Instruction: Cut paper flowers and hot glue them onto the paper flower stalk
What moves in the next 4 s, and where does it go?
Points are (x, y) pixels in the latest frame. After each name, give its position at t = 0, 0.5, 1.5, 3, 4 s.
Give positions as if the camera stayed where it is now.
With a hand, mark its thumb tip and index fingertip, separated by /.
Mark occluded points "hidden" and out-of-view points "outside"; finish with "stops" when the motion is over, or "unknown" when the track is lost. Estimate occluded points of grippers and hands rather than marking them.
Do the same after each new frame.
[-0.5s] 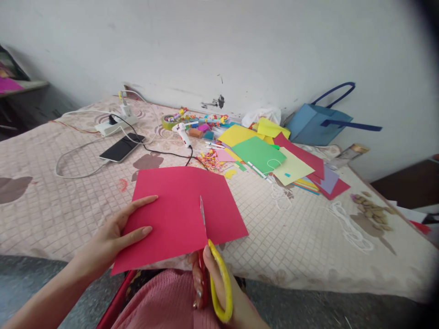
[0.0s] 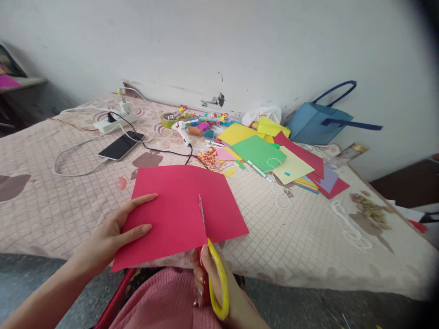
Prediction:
scissors with yellow and red handles: hidden hidden (234, 239) (212, 240) (210, 241)
left hand: (156, 223)/(157, 197) (156, 223)/(158, 197) (150, 213)/(151, 190) (158, 222)/(157, 195) (157, 223)/(157, 194)

